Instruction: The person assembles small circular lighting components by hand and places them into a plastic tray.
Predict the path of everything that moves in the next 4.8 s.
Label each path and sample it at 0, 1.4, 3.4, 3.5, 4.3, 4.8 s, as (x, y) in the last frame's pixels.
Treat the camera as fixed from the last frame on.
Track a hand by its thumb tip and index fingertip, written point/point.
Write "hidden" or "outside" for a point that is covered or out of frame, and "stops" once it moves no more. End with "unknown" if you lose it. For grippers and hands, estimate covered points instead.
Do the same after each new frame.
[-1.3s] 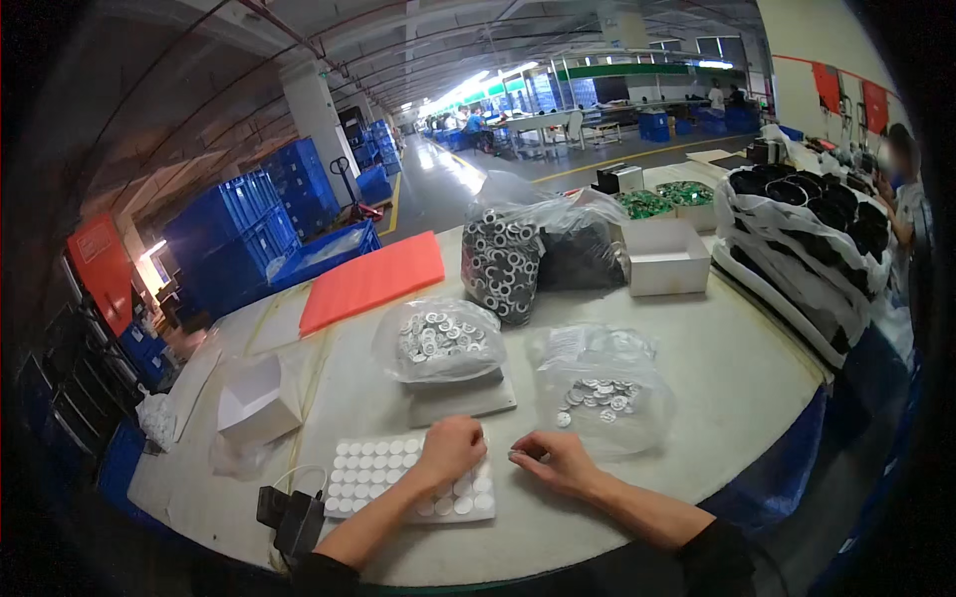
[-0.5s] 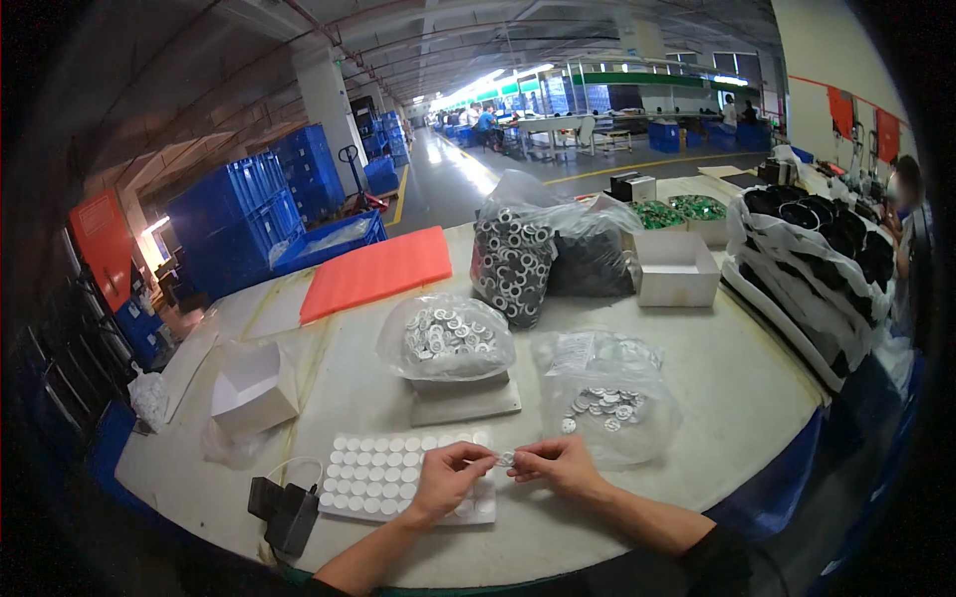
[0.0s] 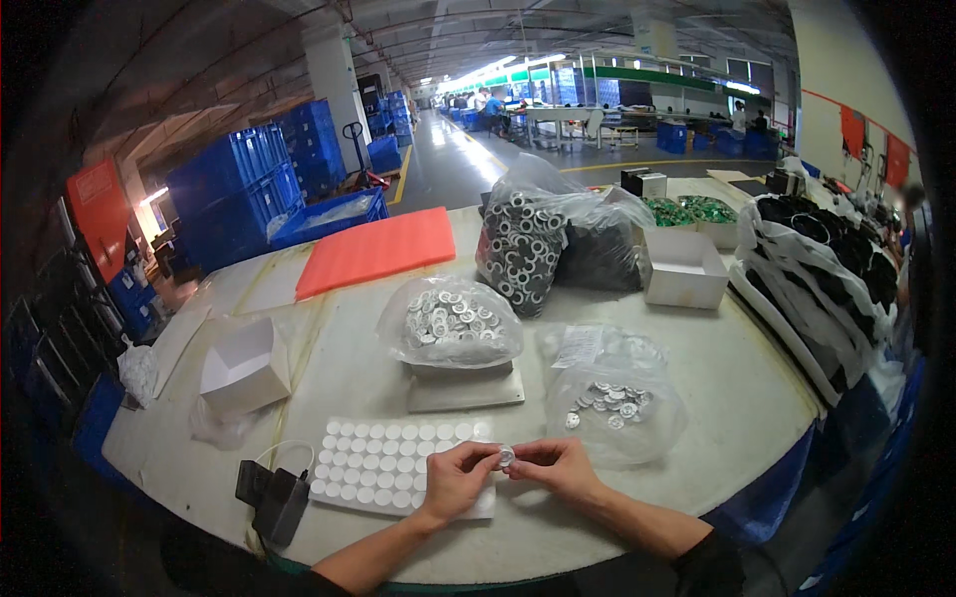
small silver round disc: (506, 455) (507, 475) (432, 304) hidden hidden hidden
small silver round disc: hidden hidden (530, 468) (522, 442) (503, 465) (483, 499)
left hand: (497, 456)/(499, 449) (508, 472)/(510, 471) (433, 311)/(428, 306) (450, 340)/(446, 331) (457, 514)/(453, 517) (457, 514)/(452, 512)
right hand: (517, 459)/(510, 454) (516, 473)/(517, 471) (522, 470)/(519, 460) (529, 454)/(528, 439) (509, 471)/(507, 462) (494, 506)/(487, 494)

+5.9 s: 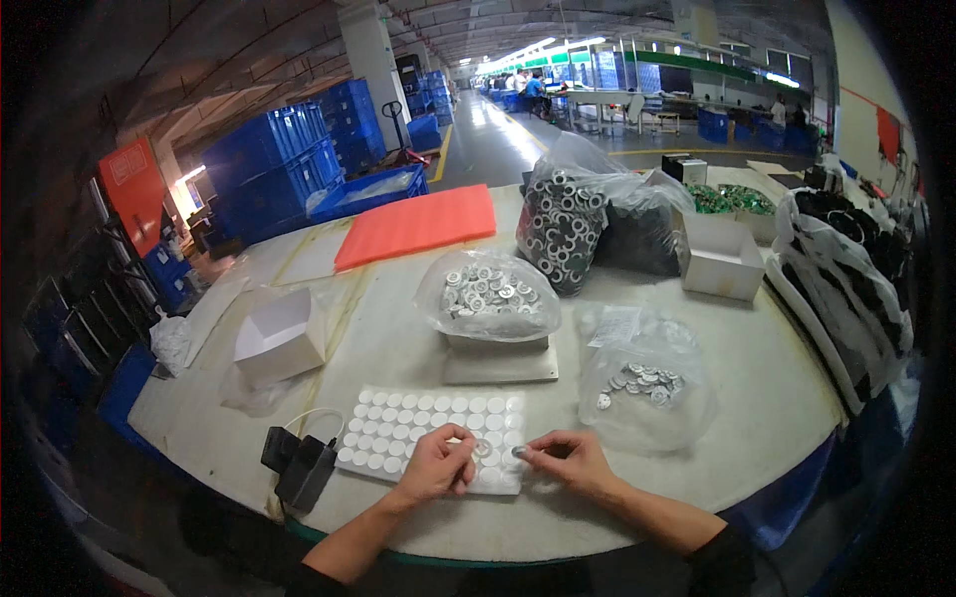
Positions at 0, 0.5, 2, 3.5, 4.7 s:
thin white adhesive ring: (482, 448) (521, 441) (527, 439) (536, 454) hidden
left hand: (472, 446)/(477, 452) (512, 434)/(513, 442) (516, 444)/(515, 435) (525, 455)/(532, 448) (524, 460)/(531, 450)
right hand: (528, 455)/(527, 452) (539, 438)/(533, 441) (539, 442)/(532, 437) (546, 451)/(543, 451) (539, 452)/(544, 454)

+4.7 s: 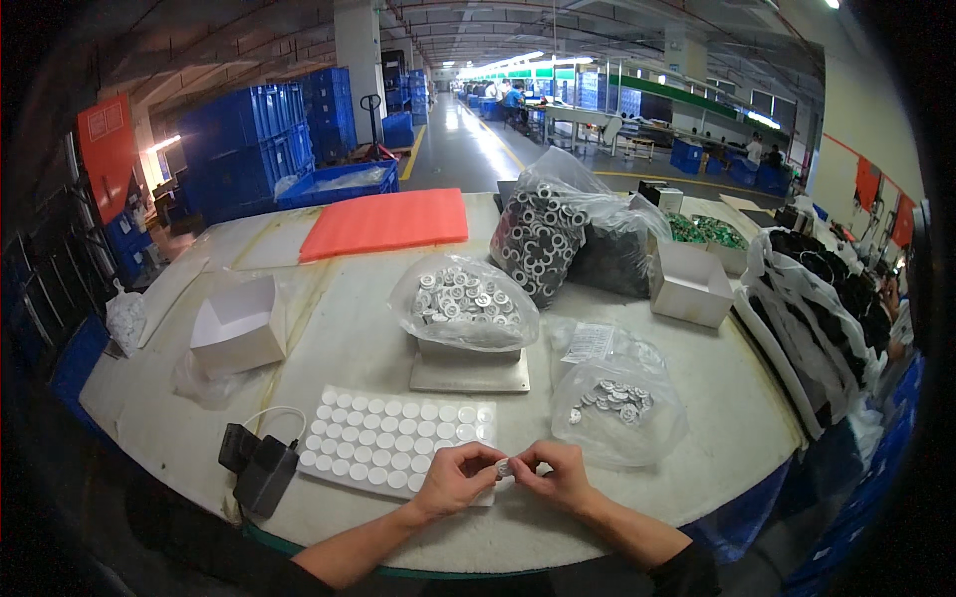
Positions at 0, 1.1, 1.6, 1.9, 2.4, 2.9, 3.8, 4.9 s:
small silver round disc: (505, 467) (506, 470) (502, 459) (505, 453) (506, 454) (508, 459) (489, 458) (447, 282)
left hand: (498, 470)/(505, 460) (500, 464)/(505, 456) (491, 451)/(499, 446) (500, 459)/(504, 448) (496, 461)/(501, 455) (498, 464)/(501, 460) (496, 463)/(496, 461) (449, 284)/(441, 277)
right hand: (513, 463)/(518, 465) (515, 467)/(517, 473) (513, 456)/(514, 469) (517, 452)/(515, 465) (517, 453)/(518, 460) (513, 463)/(513, 461) (568, 412)/(568, 429) (552, 439)/(552, 429)

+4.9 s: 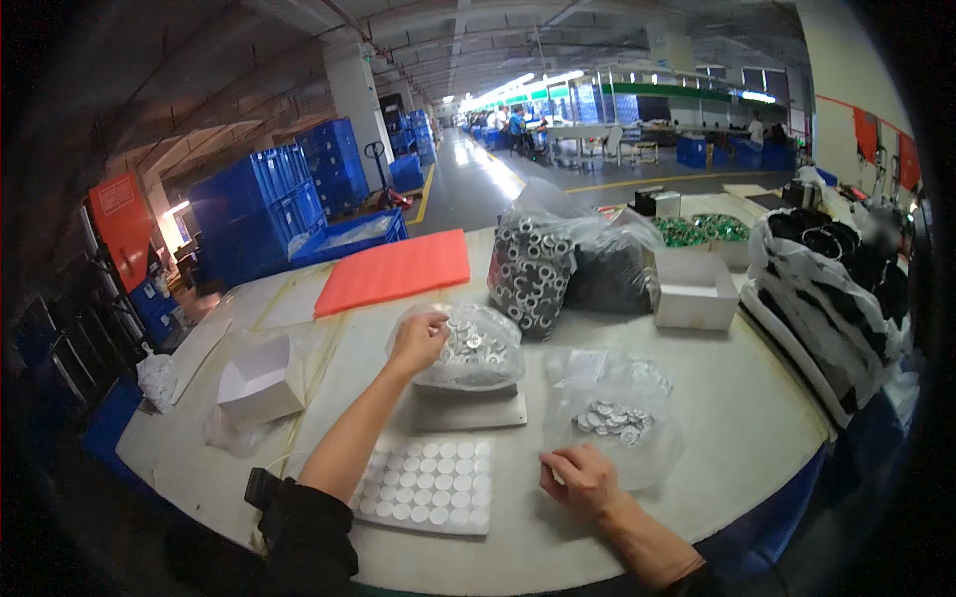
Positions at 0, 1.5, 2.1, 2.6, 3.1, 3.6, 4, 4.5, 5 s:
small silver round disc: hidden (515, 474) (485, 460) (483, 466) (481, 469) (487, 482) stops
left hand: (447, 327)/(440, 322) (472, 505)/(458, 502) (426, 476)/(429, 478) (468, 469)/(469, 464) (473, 471)/(472, 466) (479, 481)/(479, 474) (477, 484)/(477, 477) (482, 482)/(485, 473) (478, 479)/(487, 472)
right hand: (551, 468)/(548, 459) (522, 481)/(521, 474) (494, 459)/(492, 456) (498, 468)/(491, 467) (493, 477)/(489, 471) (496, 480)/(495, 480) (492, 486)/(492, 484) (495, 479)/(495, 479) (494, 475)/(497, 482)

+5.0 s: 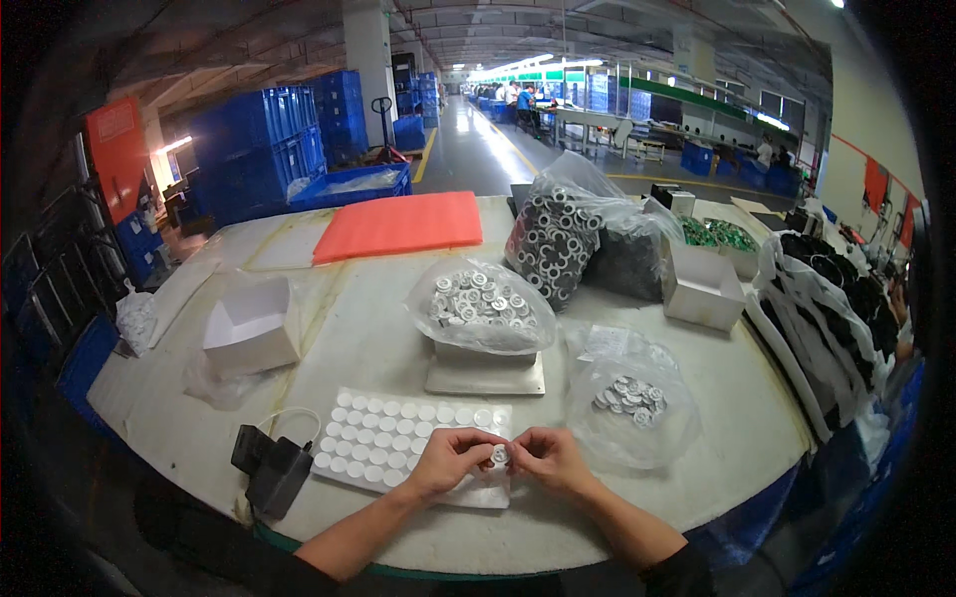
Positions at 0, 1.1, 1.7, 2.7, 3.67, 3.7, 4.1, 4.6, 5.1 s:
small silver round disc: (500, 454) (498, 451) (471, 440) (454, 296) hidden hidden hidden hidden hidden
small silver round disc: hidden hidden hidden hidden (513, 424) (513, 422) (500, 431) (494, 438) (490, 435)
left hand: (493, 449)/(502, 443) (492, 447)/(503, 434) (482, 438)/(479, 430) (448, 299)/(448, 291) (481, 459)/(468, 453) (479, 459)/(467, 454) (478, 461)/(469, 458) (466, 449)/(459, 447) (455, 424)/(456, 424)
right hand: (509, 446)/(510, 454) (506, 456)/(508, 467) (632, 420)/(645, 418) (630, 416)/(638, 411) (515, 422)/(518, 423) (515, 423)/(519, 423) (507, 431)/(509, 428) (499, 436)/(501, 434) (500, 436)/(497, 437)

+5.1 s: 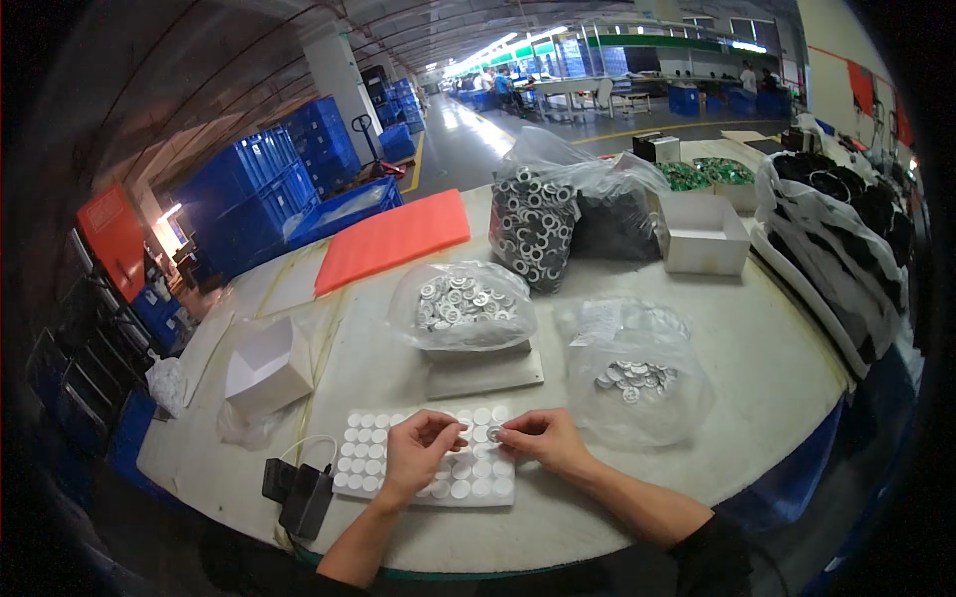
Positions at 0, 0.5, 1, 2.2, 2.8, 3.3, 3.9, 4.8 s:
small silver round disc: (494, 433) (492, 437) (495, 443) (504, 463) (470, 439) (461, 425) (447, 287) hidden
thin white adhesive ring: (476, 433) (492, 437) (495, 443) hidden hidden hidden hidden hidden
left hand: (453, 428)/(456, 427) (483, 439)/(484, 433) (483, 439)/(485, 434) (496, 457)/(500, 453) (475, 440)/(474, 434) (468, 431)/(462, 420) (451, 289)/(445, 283) (489, 441)/(480, 437)
right hand: (503, 433)/(503, 433) (505, 435)/(499, 434) (506, 441)/(505, 439) (507, 457)/(516, 454) (548, 409)/(560, 424) (643, 393)/(651, 383) (517, 451)/(512, 443) (522, 422)/(521, 416)

